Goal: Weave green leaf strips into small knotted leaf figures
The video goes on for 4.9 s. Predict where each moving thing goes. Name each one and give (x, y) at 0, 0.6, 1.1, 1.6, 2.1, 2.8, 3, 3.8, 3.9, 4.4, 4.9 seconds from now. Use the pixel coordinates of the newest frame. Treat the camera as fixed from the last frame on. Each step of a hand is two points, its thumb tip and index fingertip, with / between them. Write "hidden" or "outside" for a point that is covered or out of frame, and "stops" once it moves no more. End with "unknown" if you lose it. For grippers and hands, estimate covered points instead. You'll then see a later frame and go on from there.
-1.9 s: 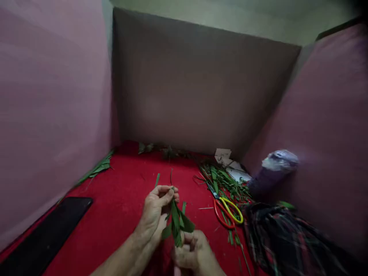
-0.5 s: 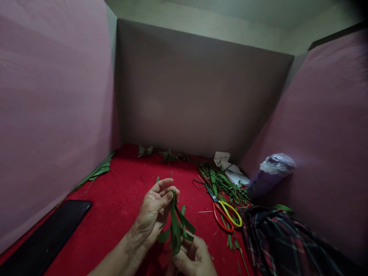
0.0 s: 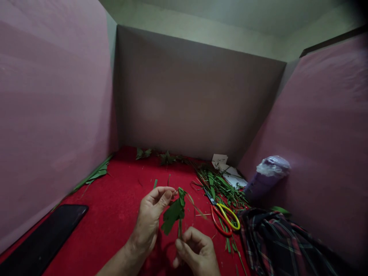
woven green leaf figure: (175, 210) (177, 214) (170, 218) (170, 219) (173, 204) (186, 224) stops
left hand: (171, 191)/(172, 191) (181, 199)/(178, 207) (178, 198)/(175, 214) (177, 198)/(174, 213) (178, 202)/(177, 212) (187, 223)/(191, 226) (188, 226)/(193, 231) (189, 228)/(191, 231) (190, 228)/(193, 232) (189, 226)/(193, 224) (190, 224)/(192, 229)
right hand: (178, 240)/(181, 249) (175, 242)/(178, 250) (174, 243)/(175, 257) (172, 248)/(176, 263) (181, 244)/(180, 241) (197, 225)/(194, 223) (198, 221)/(196, 224) (195, 220)/(192, 220) (195, 218)/(193, 221) (195, 224)/(197, 222) (198, 221)/(198, 220)

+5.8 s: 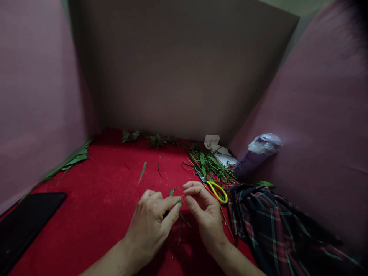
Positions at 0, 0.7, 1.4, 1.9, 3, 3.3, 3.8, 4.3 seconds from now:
woven green leaf figure: (174, 207) (170, 212) (175, 238) (182, 228) (161, 222) (158, 216) (155, 210) (152, 213)
scissors with red and yellow handles: (210, 187) (210, 187) (210, 187) (210, 187) (219, 210) (214, 213) (205, 207) (204, 208)
left hand: (179, 205)/(181, 212) (178, 200)/(183, 203) (182, 206)/(182, 203) (178, 201)/(178, 201) (168, 196)/(168, 198) (165, 197)/(167, 200) (161, 194)/(164, 201) (160, 196)/(162, 204)
right hand: (188, 197)/(187, 196) (178, 200)/(178, 201) (178, 207)/(179, 206) (210, 174)/(207, 177) (216, 226)/(211, 213) (211, 227)/(211, 225) (202, 214)/(209, 219) (206, 212)/(205, 217)

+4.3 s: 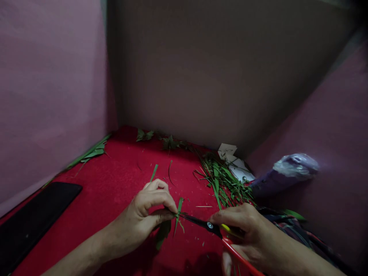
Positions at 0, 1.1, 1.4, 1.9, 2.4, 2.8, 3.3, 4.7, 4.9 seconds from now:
woven green leaf figure: (164, 228) (165, 231) (165, 231) (165, 231) (164, 230) (164, 228) (164, 234) stops
right hand: (223, 238)/(221, 244) (231, 237)/(221, 239) (234, 237)/(225, 242) (235, 237)/(226, 243) (234, 232)/(224, 237) (227, 244)/(223, 239) (224, 244)/(219, 237) (225, 237)/(211, 228) (223, 238)/(211, 228)

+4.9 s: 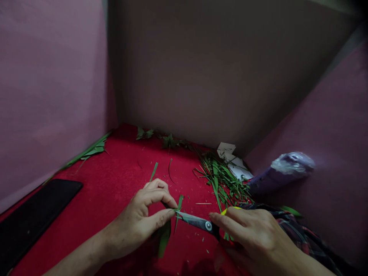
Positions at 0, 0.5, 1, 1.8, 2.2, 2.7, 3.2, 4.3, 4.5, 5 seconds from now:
woven green leaf figure: (166, 231) (166, 231) (165, 230) (179, 230) (195, 233) (196, 243) (211, 249) (210, 257) (209, 254) (205, 252)
scissors with red and yellow handles: (219, 231) (218, 230) (221, 208) (216, 211) stops
left hand: (173, 209)/(176, 213) (173, 210)/(175, 215) (172, 206)/(171, 206) (180, 197)/(182, 196) (194, 202)/(193, 199) (200, 210)/(201, 209) (202, 214)/(206, 212) (198, 220)/(197, 221) (199, 217)/(200, 216) (198, 221)/(196, 210)
right hand: (224, 232)/(212, 223) (227, 227)/(213, 221) (223, 211)/(216, 205) (197, 204)/(187, 216) (201, 207)/(191, 204) (199, 217)/(196, 221) (202, 221)/(196, 223) (196, 225)/(195, 232) (196, 224)/(194, 231) (197, 223)/(194, 228)

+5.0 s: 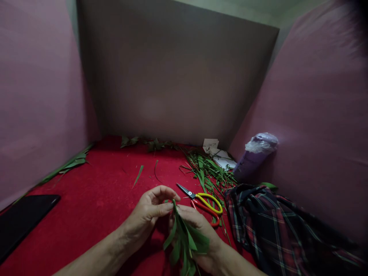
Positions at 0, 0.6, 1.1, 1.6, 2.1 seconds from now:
woven green leaf figure: (183, 234) (181, 234) (179, 230) (186, 226) (171, 206)
left hand: (175, 206)/(174, 197) (175, 201)/(170, 198) (176, 201)/(176, 197) (176, 201)/(179, 201) (164, 185)/(164, 187)
right hand: (175, 209)/(174, 216) (176, 207)/(176, 216) (181, 201)/(176, 210) (181, 196)/(172, 208) (183, 208)/(179, 228)

